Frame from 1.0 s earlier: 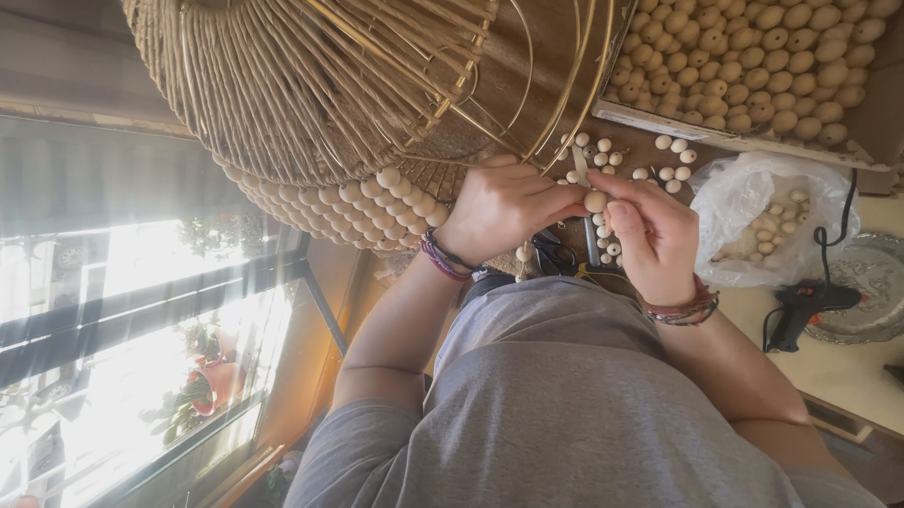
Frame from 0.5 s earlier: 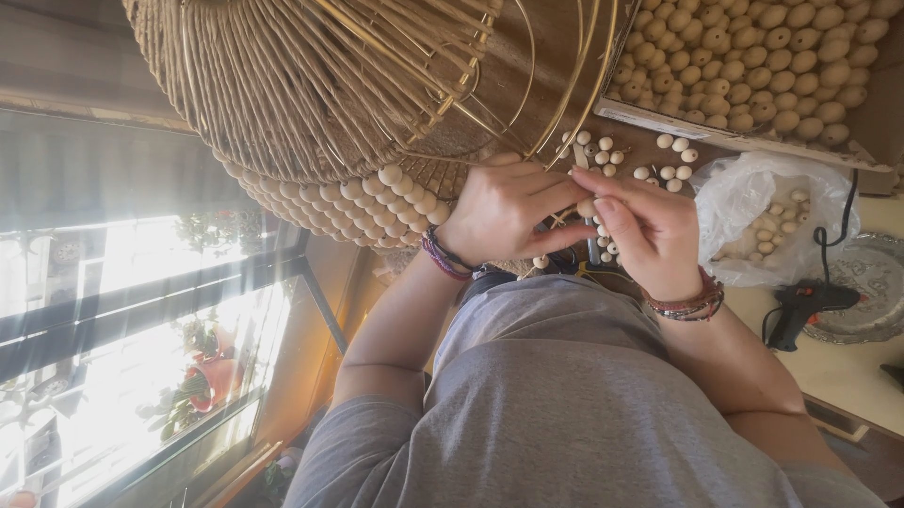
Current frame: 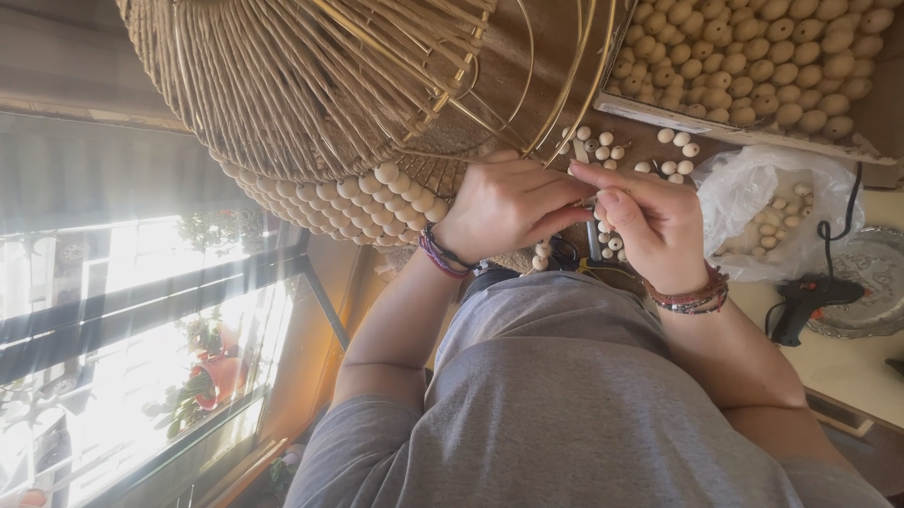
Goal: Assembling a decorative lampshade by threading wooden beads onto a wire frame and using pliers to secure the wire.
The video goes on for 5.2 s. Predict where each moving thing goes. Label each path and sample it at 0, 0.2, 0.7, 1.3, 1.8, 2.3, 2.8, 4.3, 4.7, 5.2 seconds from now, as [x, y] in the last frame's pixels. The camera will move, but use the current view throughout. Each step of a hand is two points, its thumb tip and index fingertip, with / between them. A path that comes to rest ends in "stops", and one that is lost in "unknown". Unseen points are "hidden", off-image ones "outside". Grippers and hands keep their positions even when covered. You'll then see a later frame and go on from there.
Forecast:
thin twine cord with beaded end: [588, 205] [598, 192] [608, 188] [601, 192] [599, 194] [582, 199] [601, 195] [592, 194] [591, 194] [584, 197]
large wooden bead: hidden [641, 190] [648, 179] [652, 185] [638, 186] [597, 198] hidden hidden hidden hidden
large wooden bead: hidden hidden hidden hidden hidden [647, 202] [639, 184] [645, 194] [644, 193] [602, 196]
left hand: [588, 210]/[579, 200] [585, 197]/[582, 190] [588, 197]/[584, 193] [583, 195]/[575, 199] [583, 198]/[576, 199] [594, 210]/[585, 185] [582, 194]/[584, 195] stops
right hand: [608, 190]/[578, 167] [666, 153]/[604, 153] [646, 178]/[631, 171] [656, 182]/[638, 175] [628, 189]/[628, 176] [613, 185]/[608, 168] [647, 174]/[626, 168] [639, 206]/[652, 182] [634, 205]/[648, 182] [599, 204]/[603, 180]

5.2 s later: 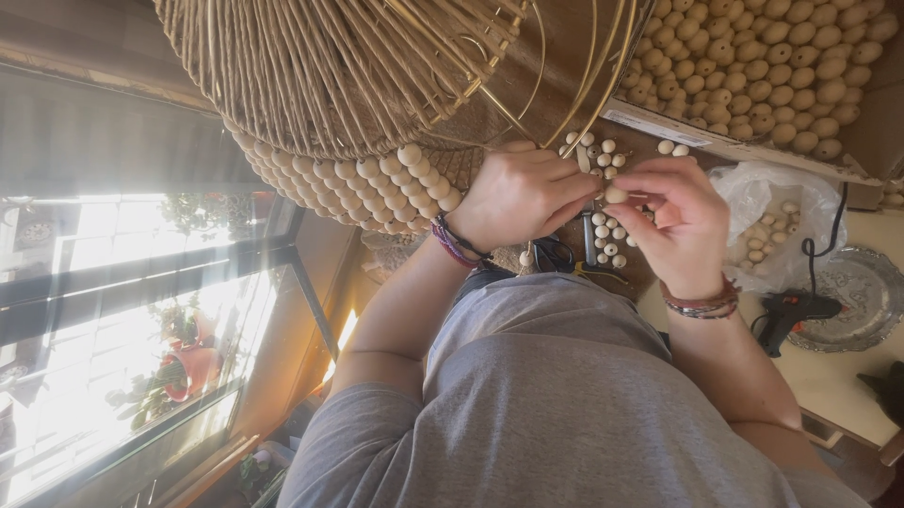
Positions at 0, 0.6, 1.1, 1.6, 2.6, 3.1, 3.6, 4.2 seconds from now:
thin twine cord with beaded end: [600, 193] [607, 198] [579, 212] [507, 239] [469, 267] [488, 260] [481, 259] [498, 273]
left hand: [592, 189]/[590, 191] [597, 207]/[586, 205] [563, 218]/[553, 212] [480, 244]/[484, 233] [461, 277]/[467, 258] [465, 269]/[443, 254] [460, 277]/[456, 256] [464, 276]/[449, 260]
right hand: [613, 201]/[619, 178] [645, 178]/[643, 174] [599, 225]/[605, 162] [523, 252]/[532, 218] [473, 279]/[486, 256] [556, 287]/[575, 257] [496, 280]/[499, 263] [596, 319]/[605, 304]

